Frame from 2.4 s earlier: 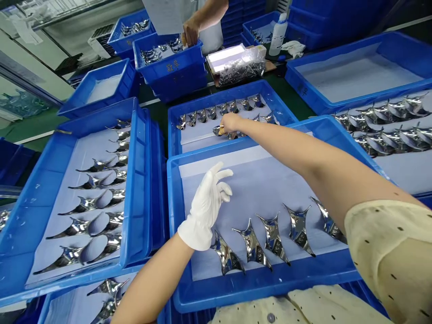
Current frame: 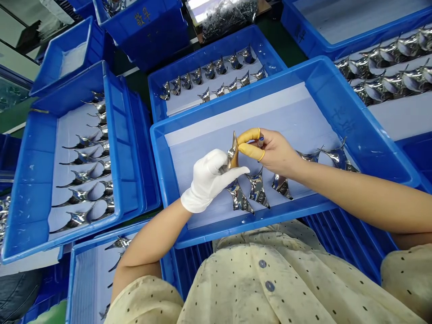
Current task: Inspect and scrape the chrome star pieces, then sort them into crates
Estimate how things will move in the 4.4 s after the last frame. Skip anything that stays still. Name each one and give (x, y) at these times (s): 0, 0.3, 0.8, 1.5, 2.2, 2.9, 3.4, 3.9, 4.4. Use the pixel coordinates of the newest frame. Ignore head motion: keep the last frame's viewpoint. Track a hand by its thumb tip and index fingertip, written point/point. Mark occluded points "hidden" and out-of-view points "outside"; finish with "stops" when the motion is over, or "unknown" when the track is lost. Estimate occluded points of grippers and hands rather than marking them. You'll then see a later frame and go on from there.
chrome star piece: (232, 153) (232, 153) (231, 153) (223, 151) (225, 152) stops
thin metal scraper tool: (261, 141) (263, 140) (259, 141) (267, 149) (261, 154) hidden hidden hidden hidden
left hand: (253, 172)/(224, 172) (249, 167)/(224, 170) (249, 167)/(225, 172) (222, 142)/(230, 153) (222, 143)/(229, 148) (232, 149)/(232, 154) (230, 149)/(232, 156) (229, 146)/(232, 157) (226, 143)/(229, 153)
right hand: (233, 151)/(238, 149) (235, 149)/(238, 147) (233, 151)/(236, 150) (237, 155)/(237, 158) (236, 167)/(233, 143) (242, 150)/(220, 141) (240, 154)/(219, 144) (242, 155)/(220, 151) (244, 151)/(225, 144)

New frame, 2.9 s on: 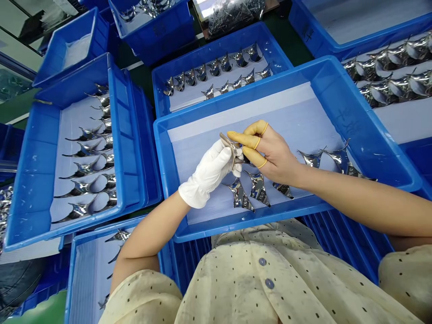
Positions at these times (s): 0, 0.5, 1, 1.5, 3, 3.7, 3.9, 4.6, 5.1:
chrome star piece: (232, 151) (231, 152) (231, 152) (231, 149) (246, 140) (236, 150) (131, 123) (184, 123) (224, 124)
thin metal scraper tool: hidden hidden hidden hidden (294, 124) (269, 148) (281, 150) (229, 117) (265, 113)
left hand: (237, 145)/(236, 151) (234, 145)/(235, 154) (234, 142)/(235, 154) (231, 139)/(232, 150) (250, 167)/(243, 160) (203, 144)/(211, 142) (113, 126)/(118, 125) (179, 131)/(173, 130) (232, 171)/(230, 164)
right hand: (246, 148)/(225, 137) (244, 151)/(224, 140) (246, 152)/(224, 147) (248, 148)/(229, 140) (252, 125)/(257, 121) (240, 157)/(242, 155) (249, 161)/(247, 158) (190, 106)/(195, 105) (222, 129)/(241, 108)

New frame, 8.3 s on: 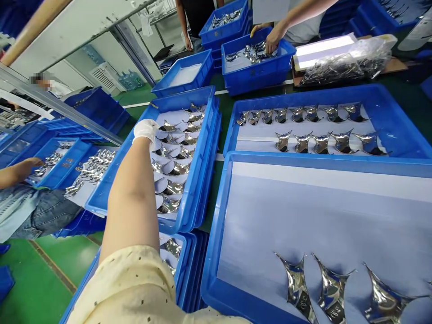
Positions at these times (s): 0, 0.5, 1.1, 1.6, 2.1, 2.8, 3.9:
chrome star piece: (165, 127) (175, 131) stops
chrome star piece: (297, 283) (297, 283) (292, 284) (366, 258) (355, 265) (359, 271) (350, 260)
left hand: (162, 124)/(158, 127) (169, 121)/(162, 123) (267, 209)/(275, 191) (378, 268)/(341, 241) (378, 311)/(324, 265) outside/(334, 272) (326, 246)/(307, 248)

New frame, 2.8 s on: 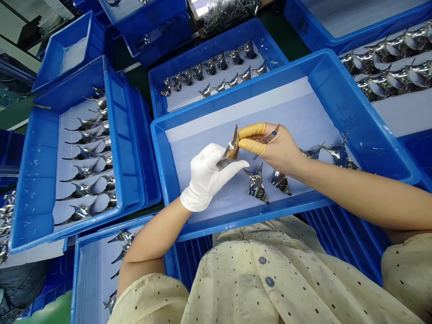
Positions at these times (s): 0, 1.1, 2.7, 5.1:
chrome star piece: (232, 148) (228, 145) (241, 138) hidden
thin metal scraper tool: (270, 137) (277, 133) (288, 123) hidden
left hand: (252, 165)/(231, 162) (223, 148)/(217, 158) (248, 160)/(237, 159) (173, 129)/(172, 122)
right hand: (234, 147)/(236, 141) (249, 117)/(246, 142) (244, 119)/(252, 118) (261, 170)/(254, 164)

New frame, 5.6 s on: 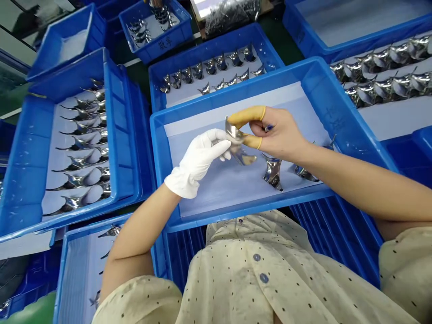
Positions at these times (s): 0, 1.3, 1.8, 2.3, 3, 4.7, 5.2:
chrome star piece: (236, 140) (229, 143) (230, 144) (230, 142) (232, 138) outside (64, 180)
thin metal scraper tool: (266, 128) (260, 136) (262, 135) (263, 134) (270, 131) hidden (280, 133)
left hand: (236, 142)/(231, 143) (245, 155)/(228, 155) (243, 155)/(226, 154) (237, 154)/(228, 151) (225, 131)/(232, 149) outside unknown
right hand: (232, 139)/(226, 123) (230, 140)/(234, 140) (230, 139)/(234, 139) (233, 142)/(235, 138) (236, 137)/(238, 125) unknown

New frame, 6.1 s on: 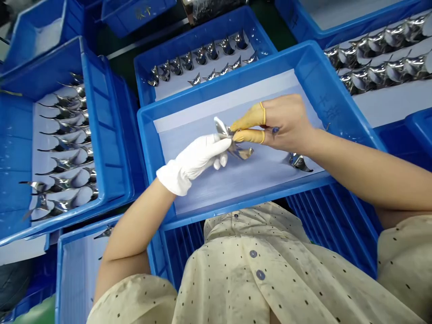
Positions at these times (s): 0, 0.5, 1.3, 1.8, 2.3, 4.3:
chrome star piece: (231, 140) (225, 131) (224, 138) (220, 127) (232, 118) hidden
thin metal scraper tool: (275, 131) (258, 121) (262, 123) (262, 129) (270, 110) hidden
left hand: (238, 137)/(234, 151) (238, 151)/(223, 152) (237, 148)/(221, 150) (224, 128)/(222, 139) (236, 144)/(229, 135) (199, 114)/(210, 119)
right hand: (230, 137)/(230, 134) (226, 125)/(233, 127) (228, 132)/(229, 127) (227, 146)/(224, 126) (242, 98)/(239, 100) unknown

